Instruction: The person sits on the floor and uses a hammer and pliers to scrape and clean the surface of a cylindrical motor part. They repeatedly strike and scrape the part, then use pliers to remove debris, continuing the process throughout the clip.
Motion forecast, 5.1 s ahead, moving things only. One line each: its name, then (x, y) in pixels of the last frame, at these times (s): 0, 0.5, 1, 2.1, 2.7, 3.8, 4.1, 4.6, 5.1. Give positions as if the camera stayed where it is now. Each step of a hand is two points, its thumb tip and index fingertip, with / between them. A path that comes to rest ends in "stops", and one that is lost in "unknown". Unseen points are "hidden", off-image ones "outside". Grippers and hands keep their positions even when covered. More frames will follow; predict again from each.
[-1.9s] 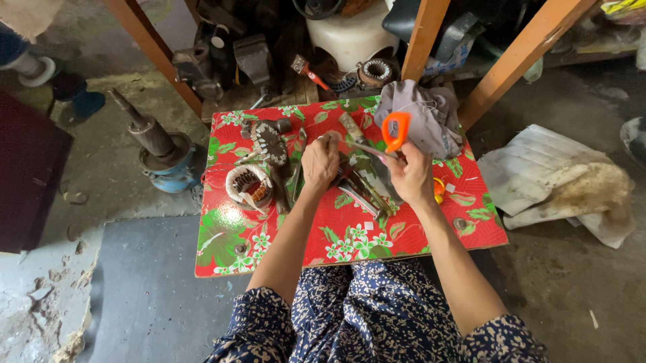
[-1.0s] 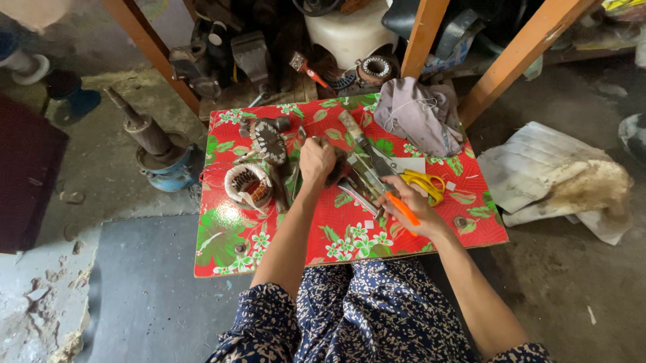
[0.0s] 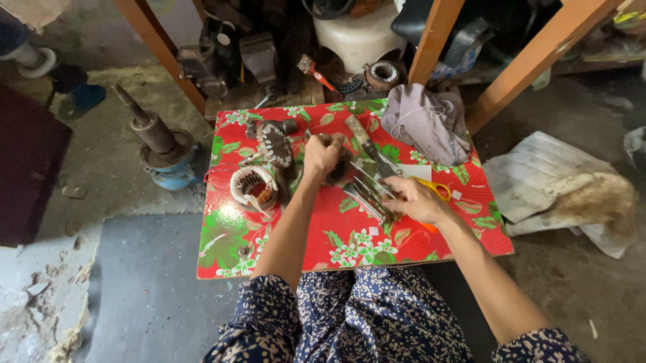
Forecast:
orange-handled scissors: (408, 210) (411, 220) (409, 201) (408, 199) (409, 200) (405, 189) (404, 191) (405, 193) (415, 203)
right hand: (385, 205)/(377, 186) (381, 197)/(383, 194) (360, 181)/(368, 177) (368, 181)/(368, 179) (369, 180)/(370, 179) (367, 184)/(368, 184) (363, 184)/(364, 186) (363, 186)/(366, 188) (379, 188)/(374, 180)

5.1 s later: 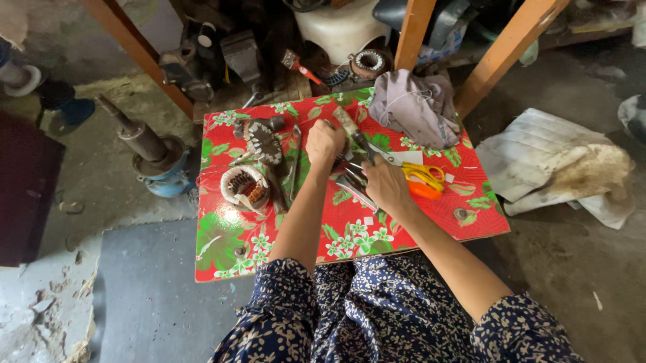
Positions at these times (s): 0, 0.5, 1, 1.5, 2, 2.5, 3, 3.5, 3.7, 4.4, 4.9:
orange-handled scissors: (411, 187) (407, 185) (403, 174) (396, 150) (394, 183) (398, 185) (418, 175) (410, 170) (406, 165) (394, 158) (390, 149)
right hand: (373, 174)/(368, 166) (366, 174)/(364, 169) (360, 167)/(359, 169) (355, 156)/(357, 161) (353, 175)/(354, 180) (350, 178)/(358, 178) (374, 163)/(374, 163) (367, 163)/(364, 164) (363, 163)/(364, 166) (355, 164)/(360, 171) (349, 159)/(355, 166)

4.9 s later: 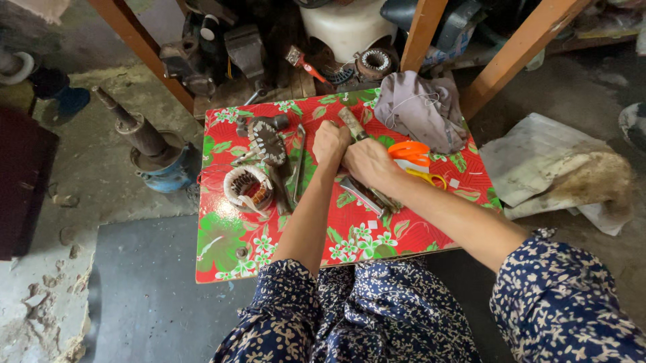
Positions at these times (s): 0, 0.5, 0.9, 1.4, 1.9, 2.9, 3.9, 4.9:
orange-handled scissors: (396, 151) (406, 146) (406, 150) (406, 171) (421, 178) (418, 164) stops
right hand: (354, 160)/(360, 167) (364, 158)/(363, 156) (363, 157)/(363, 154) (361, 165)/(364, 171) (375, 166)/(374, 167) (367, 183)/(375, 179) (376, 176)/(373, 171) (367, 171)/(366, 170)

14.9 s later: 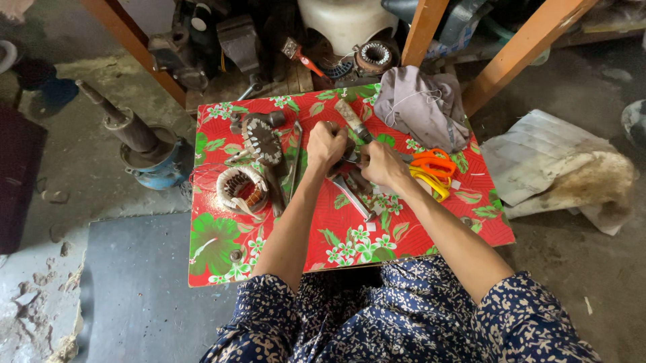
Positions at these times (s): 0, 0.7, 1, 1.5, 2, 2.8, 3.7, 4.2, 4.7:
thin metal scraping tool: (358, 162) (359, 169) (358, 169) (358, 170) (357, 169) (356, 165) (358, 168) (356, 166) (364, 178)
right hand: (364, 167)/(366, 165) (363, 170)/(370, 172) (362, 170)/(367, 171) (362, 171)/(368, 173) (361, 170)/(366, 172) (364, 171)/(365, 166) (362, 171)/(358, 171) (355, 174)/(360, 167) (369, 188)/(365, 176)

